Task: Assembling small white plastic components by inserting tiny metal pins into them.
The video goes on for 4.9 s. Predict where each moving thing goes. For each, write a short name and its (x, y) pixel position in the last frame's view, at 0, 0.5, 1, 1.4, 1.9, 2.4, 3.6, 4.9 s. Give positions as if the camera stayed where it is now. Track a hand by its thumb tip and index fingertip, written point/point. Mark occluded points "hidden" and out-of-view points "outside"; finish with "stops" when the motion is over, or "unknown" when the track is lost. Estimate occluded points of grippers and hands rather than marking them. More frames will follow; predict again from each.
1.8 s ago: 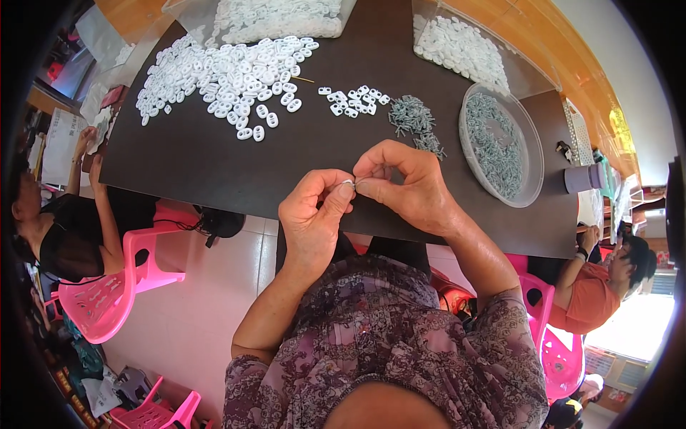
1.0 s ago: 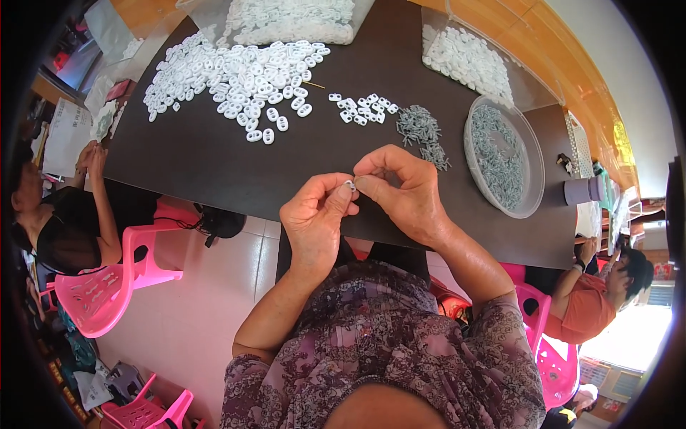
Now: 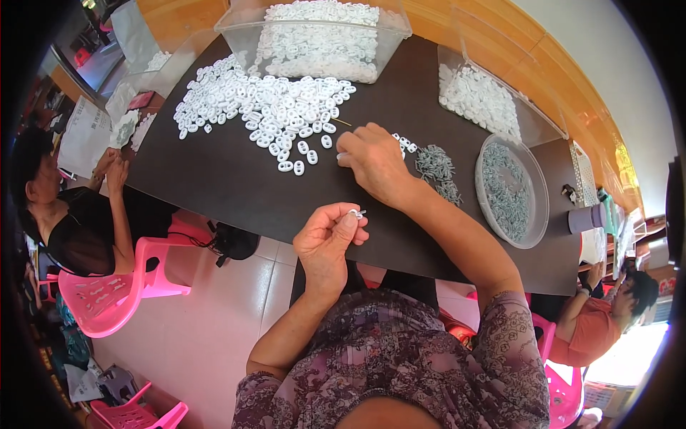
small white two-hole plate: (355, 213) (358, 202) (370, 203) (375, 209) (375, 211) (377, 211) (387, 215) (385, 223)
tiny gray pin: (362, 211) (366, 200) (377, 201) (382, 205) (381, 207) hidden hidden hidden
white oval plastic cover: (341, 158) (375, 198) (388, 199) (393, 198) (387, 201) (384, 205) (390, 208) (386, 218)
left hand: (351, 213)/(354, 207) (356, 202)/(360, 196) (367, 205)/(370, 197) (375, 213)/(374, 200) (377, 215)/(376, 202) (377, 213)/(375, 193) (377, 213)/(380, 196) (372, 220)/(376, 208)
right hand: (347, 158)/(348, 152) (382, 201)/(378, 188) (391, 199)/(385, 189) (398, 195)/(391, 189) (393, 201)/(388, 195) (394, 205)/(389, 199) (391, 223)/(392, 201) (387, 227)/(393, 207)

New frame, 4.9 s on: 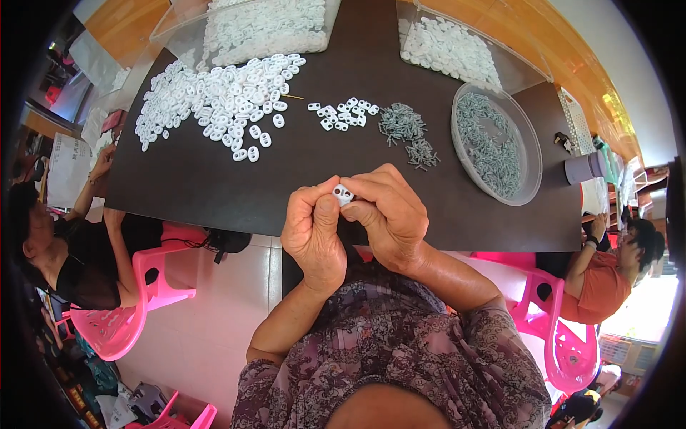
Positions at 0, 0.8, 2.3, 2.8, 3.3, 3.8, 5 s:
small white two-hole plate: (344, 198) (344, 209) (344, 214) (354, 187) hidden hidden hidden
white oval plastic cover: (342, 193) (344, 204) (344, 210) (353, 183) hidden hidden hidden
small white two-hole plate: (327, 124) (327, 124) (327, 124) (327, 124) (327, 124) hidden (343, 187)
left hand: (328, 198)/(333, 184) (329, 208)/(334, 195) (331, 220)/(334, 203) (331, 196)/(336, 176) (319, 131)/(320, 120) (322, 133)/(317, 129) (346, 191)/(342, 187)
right hand: (349, 202)/(349, 179) (340, 216)/(351, 192) (337, 214)/(349, 197) (370, 184)/(371, 174) (476, 18)/(476, 14) (437, 82)/(437, 73) (405, 145)/(395, 143)

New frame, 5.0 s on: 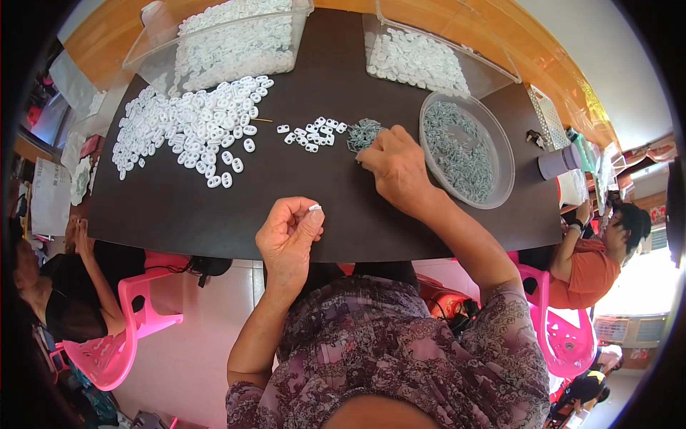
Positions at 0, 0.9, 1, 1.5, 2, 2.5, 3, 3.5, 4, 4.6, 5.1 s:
small white two-hole plate: (315, 208) (309, 209) (302, 205) (306, 210) (307, 213) (305, 214) (279, 209) (270, 214) (270, 213) (286, 209) (280, 213)
tiny gray pin: hidden (337, 168) (336, 180) (320, 206) (320, 211) (308, 206) (296, 201) (288, 206) (285, 203) (297, 200) (295, 201)
white oval plastic cover: (249, 145) (249, 145) (249, 145) (249, 145) (249, 145) (249, 145) (249, 145) (248, 148) (282, 181) (304, 204) (309, 211)
left hand: (318, 211)/(314, 207) (317, 211)/(313, 207) (312, 206)/(310, 202) (310, 209)/(313, 203) (312, 212)/(315, 206) (312, 212)/(315, 210) (285, 207)/(287, 198) (278, 214)/(281, 204) (275, 211)/(280, 202) (287, 206)/(292, 199) (283, 212)/(282, 201)
right hand: (374, 160)/(365, 158) (348, 169)/(351, 168) (346, 178)/(348, 177) (333, 205)/(331, 194) (330, 209)/(330, 199) (322, 211)/(322, 200) (308, 165)/(305, 161) (259, 144)/(258, 141) (289, 173)/(291, 174) (311, 191)/(310, 200) (320, 208)/(317, 203)

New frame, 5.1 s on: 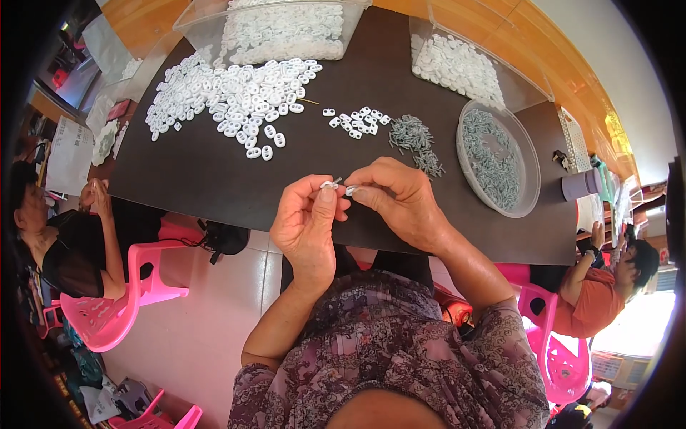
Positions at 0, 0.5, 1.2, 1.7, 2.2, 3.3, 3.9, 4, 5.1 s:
small white two-hole plate: (328, 186) (338, 191) (341, 193) (342, 193) (345, 193) (355, 193) (361, 199) (361, 199) (360, 205)
left hand: (326, 188)/(325, 179) (335, 193)/(337, 183) (343, 198)/(341, 183) (344, 198)/(341, 184) (346, 198)/(343, 179) (348, 191)/(351, 174) (352, 197)/(354, 177) (352, 197)/(354, 177) (346, 203)/(351, 189)
right hand: (360, 192)/(357, 186) (367, 185)/(360, 173) (366, 178)/(360, 171) (364, 181)/(357, 173) (362, 187)/(356, 178) (366, 203)/(363, 182) (368, 206)/(368, 183) (368, 206)/(368, 184) (366, 212)/(368, 190)

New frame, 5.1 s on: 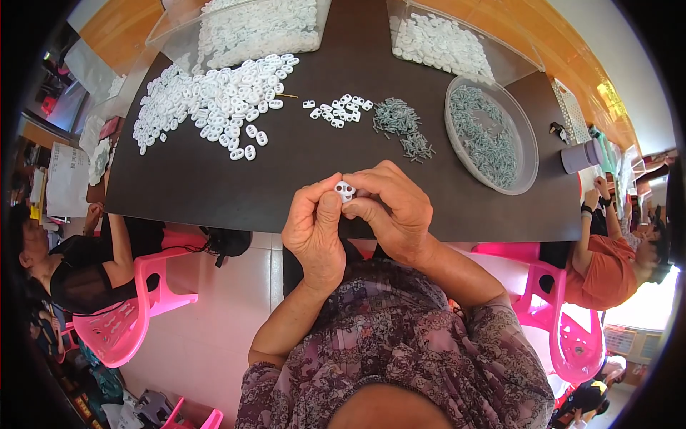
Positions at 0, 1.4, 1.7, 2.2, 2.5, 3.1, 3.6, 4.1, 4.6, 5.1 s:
small white two-hole plate: (345, 196) (346, 203) (348, 207) (346, 204) (328, 202) (333, 208) (330, 205) (334, 202) (426, 85) hidden
white oval plastic cover: (344, 190) (345, 197) (348, 202) (346, 199) (328, 196) (333, 204) (330, 202) (334, 199) (426, 83) hidden
left hand: (330, 195)/(335, 181) (332, 206)/(336, 186) (336, 211)/(342, 192) (334, 208)/(338, 191) (315, 204)/(319, 186) (321, 213)/(324, 195) (319, 211)/(325, 196) (320, 208)/(327, 188) (331, 190)/(325, 168) (297, 125)/(306, 113)
right hand: (353, 202)/(351, 179) (342, 206)/(352, 185) (347, 207)/(358, 191) (346, 203)/(354, 190) (329, 206)/(338, 182) (325, 213)/(337, 191) (326, 209)/(337, 193) (335, 206)/(341, 187) (434, 91)/(438, 79) (468, 15)/(469, 13)

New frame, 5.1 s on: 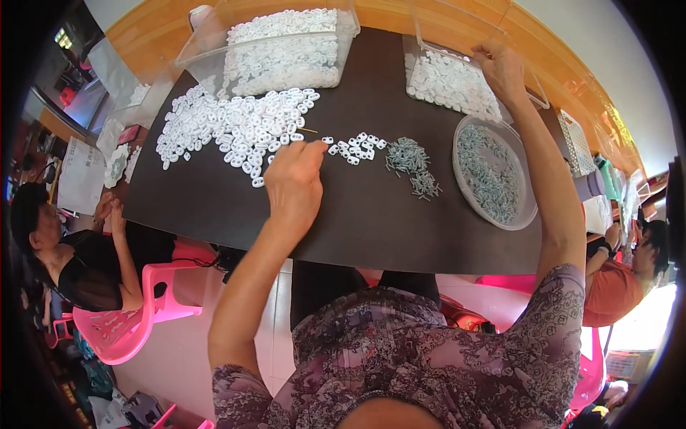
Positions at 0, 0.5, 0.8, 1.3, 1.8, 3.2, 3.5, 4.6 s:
small white two-hole plate: (327, 140) (333, 161) (337, 174) (345, 197) (340, 210) (341, 226) stops
tiny gray pin: hidden hidden hidden hidden (384, 189) (350, 223) (350, 224) hidden
left hand: (315, 161)/(324, 150) (319, 141)/(325, 138) (323, 151)/(331, 147) (340, 198)/(336, 195) (344, 212)/(343, 206) (345, 229)/(344, 219) stops
right hand: (476, 54)/(477, 52) (469, 98)/(470, 91) (436, 142)/(435, 134) (400, 176)/(403, 174) (391, 191)/(396, 188) (358, 225)/(357, 216) (357, 226)/(357, 217) (351, 221)/(351, 219)

